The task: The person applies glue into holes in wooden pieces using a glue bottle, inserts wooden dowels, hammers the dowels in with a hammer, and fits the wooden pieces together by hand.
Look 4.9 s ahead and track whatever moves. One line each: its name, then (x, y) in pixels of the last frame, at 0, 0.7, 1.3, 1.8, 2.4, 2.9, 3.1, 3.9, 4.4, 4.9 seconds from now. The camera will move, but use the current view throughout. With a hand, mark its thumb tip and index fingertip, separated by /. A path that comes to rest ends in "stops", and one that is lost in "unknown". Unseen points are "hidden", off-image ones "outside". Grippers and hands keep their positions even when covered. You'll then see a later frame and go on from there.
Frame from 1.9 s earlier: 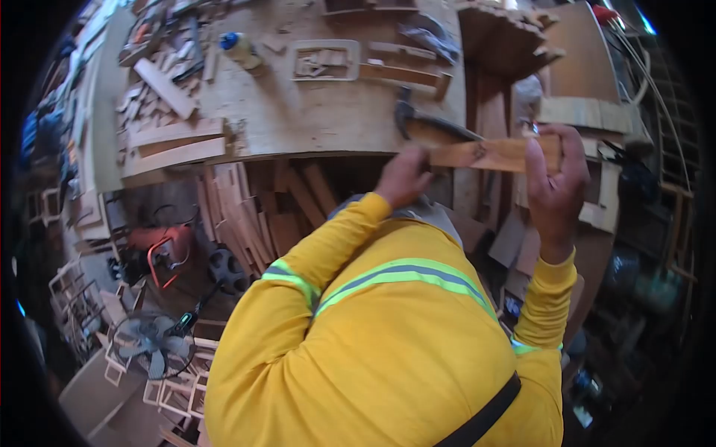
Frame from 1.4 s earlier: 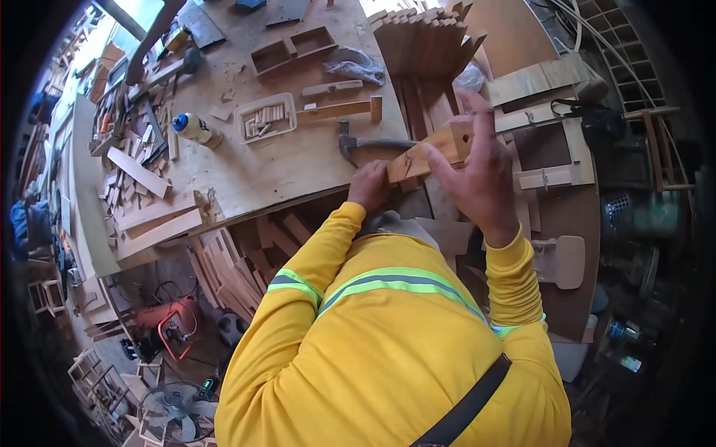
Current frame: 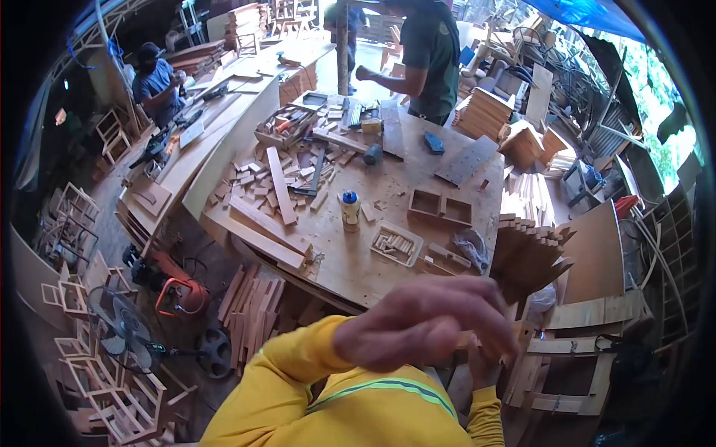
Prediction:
wooden leg with a drilled end hole: (519, 333) (507, 336) (510, 330) (515, 342) (513, 329) (513, 327) (507, 320) (492, 330) (491, 334) (465, 329)
glue bottle with blue cap: (350, 209) (350, 209) (350, 209) (350, 209) (348, 205) (383, 299) (427, 364) (485, 339) (480, 337) (478, 335)
left hand: (468, 328)/(498, 344) (497, 355)/(512, 300) (492, 348)/(506, 323) (492, 349)/(506, 327) (487, 343)/(511, 315) (501, 330)/(504, 320) (491, 340)/(504, 318) (488, 345)/(502, 333) (487, 350)/(502, 340) (459, 347)/(466, 335)
right hand: (472, 337)/(479, 332) (485, 353)/(486, 336) (452, 362)/(465, 352) (355, 268)/(373, 257) (337, 213)/(360, 197) (375, 316)/(390, 306) (418, 368)/(433, 353) (476, 345)/(492, 333) (472, 343)/(490, 329) (492, 338)/(472, 337)

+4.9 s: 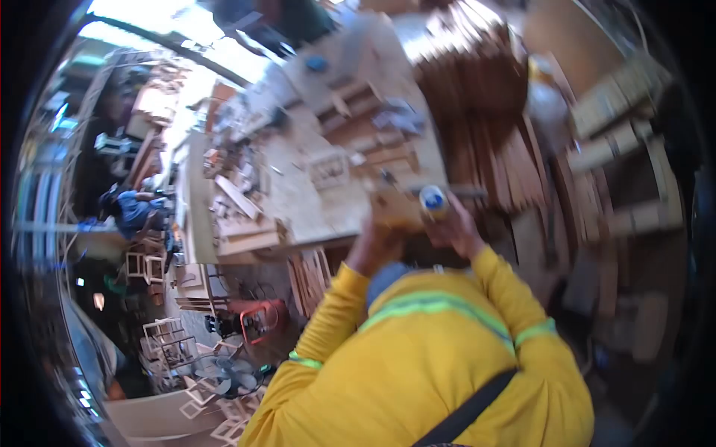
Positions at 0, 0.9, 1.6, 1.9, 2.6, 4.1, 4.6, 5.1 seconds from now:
wooden leg with a drilled end hole: (395, 209) (402, 206) (398, 202) (399, 200) (407, 198) stops
glue bottle with blue cap: (433, 202) (467, 202) (497, 139) (482, 155) (441, 134) (424, 122) (426, 123) (424, 128)
left hand: (402, 230)/(402, 213) (408, 231)/(389, 193) (404, 225)/(392, 198) (406, 223)/(391, 190) (403, 224)/(386, 194) (407, 227)/(388, 197) stops
right hand: (451, 196)/(428, 207) (460, 222)/(464, 209) (520, 119)/(500, 104) (506, 135)/(488, 118) (438, 115)/(447, 95) (395, 119)/(442, 63) (395, 124)/(449, 63) (393, 129)/(449, 64)

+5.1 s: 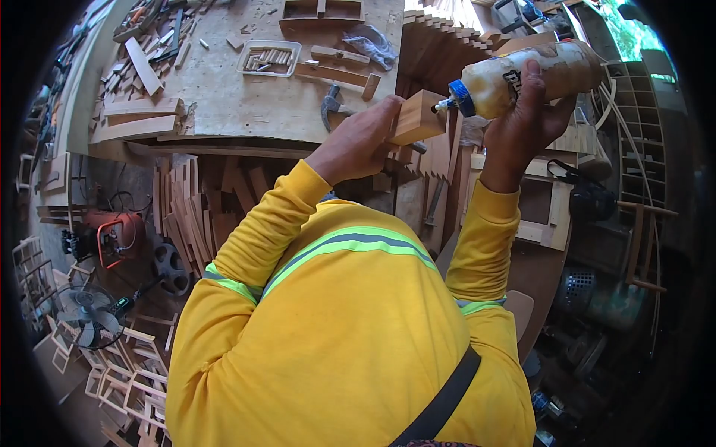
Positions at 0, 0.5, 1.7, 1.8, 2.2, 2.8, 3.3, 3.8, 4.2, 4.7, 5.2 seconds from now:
wooden leg with a drilled end hole: (415, 118) (416, 121) (418, 117) (420, 119) (423, 125) (419, 125) (408, 129) (401, 122) (402, 117) (394, 111) (410, 103)
glue bottle with blue cap: (522, 79) hidden (530, 80) (531, 78) (523, 55) (521, 88) (375, 30) (333, 21) stops
left hand: (394, 147)/(400, 111) (394, 150)/(402, 108) (394, 145)/(405, 107) (393, 147)/(406, 109) (395, 150)/(411, 112) (389, 146)/(407, 109) (391, 144)/(405, 106) (406, 141)/(399, 110) (415, 147)/(406, 111) (387, 132)/(397, 104) (389, 127)/(405, 95)

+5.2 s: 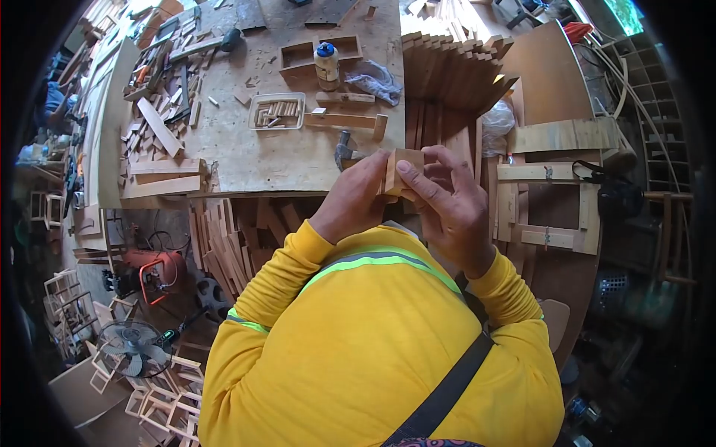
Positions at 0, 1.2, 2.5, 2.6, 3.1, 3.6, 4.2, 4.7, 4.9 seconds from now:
wooden leg with a drilled end hole: (402, 173) (410, 183) (393, 200) (395, 199) (413, 194) (410, 193) stops
short wooden dowel: hidden hidden hidden hidden (376, 93) (450, 173) (427, 188) stops
left hand: (389, 192)/(399, 160) (385, 205)/(389, 173) (398, 206)/(392, 167) (399, 207)/(394, 170) (395, 206)/(401, 170) (383, 204)/(401, 174) (389, 209)/(395, 174) stops
right hand: (409, 193)/(407, 163) (460, 106)/(455, 120) (291, 111)/(290, 110) (288, 109)/(286, 108) (379, 73)/(376, 71) (459, 179)/(457, 159) (428, 195)/(435, 177) stops

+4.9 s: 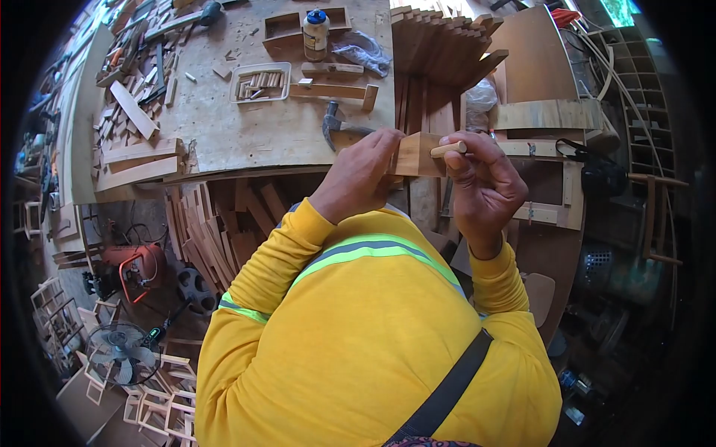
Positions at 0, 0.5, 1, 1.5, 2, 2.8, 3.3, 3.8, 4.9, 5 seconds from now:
wooden leg with a drilled end hole: (415, 155) (415, 156) (417, 158) (416, 157) (399, 157) (408, 153) (415, 152) (420, 149) (426, 164) (430, 164)
claw hammer: (350, 127) (350, 127) (350, 127) (350, 127) (366, 131) (491, 137) (579, 170) (598, 172) (318, 111) (319, 114)
short wooden dowel: (449, 150) (448, 154) (445, 155) (430, 155) (334, 135) (400, 147) (427, 145) (296, 153) stops
left hand: (388, 177)/(402, 139) (389, 176)/(403, 139) (392, 177)/(406, 143) (393, 178)/(407, 143) (404, 175)/(412, 156) (396, 175)/(399, 140) (395, 176)/(404, 139) (397, 173)/(404, 137) (400, 176)/(402, 147) (407, 181)/(404, 152)
right hand: (448, 159)/(454, 138) (444, 154)/(449, 140) (446, 152)/(451, 145) (481, 135)/(477, 116) (377, 143)/(379, 131) (493, 174)/(482, 154) (592, 248)/(582, 195) (596, 263)/(596, 203) (332, 118)/(323, 106) (318, 138)/(311, 134)

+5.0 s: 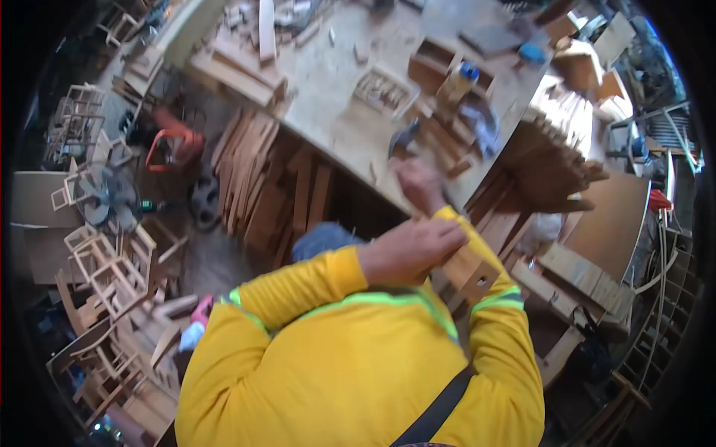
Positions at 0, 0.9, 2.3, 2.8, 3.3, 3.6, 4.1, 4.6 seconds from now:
wooden leg with a drilled end hole: (469, 272) (462, 250) (476, 244) (477, 235) (475, 236) (475, 238) (476, 242) (475, 247)
short wooden dowel: (373, 172) (390, 172) hidden (523, 273) (526, 277) (517, 268) (512, 264) (505, 270)
left hand: (442, 271)/(457, 249) (440, 262)/(464, 238) (454, 254)/(482, 232) (449, 243)/(475, 222) (449, 246)/(484, 226) (449, 248)/(476, 227) (449, 250)/(474, 230) (450, 257)/(472, 233)
right hand: (399, 173)/(395, 166) (390, 176)/(387, 170) (537, 287)/(564, 268) (519, 275)/(541, 258) (521, 276)/(543, 264) (510, 270)/(532, 256) (508, 263)/(521, 253) (506, 265)/(511, 264)

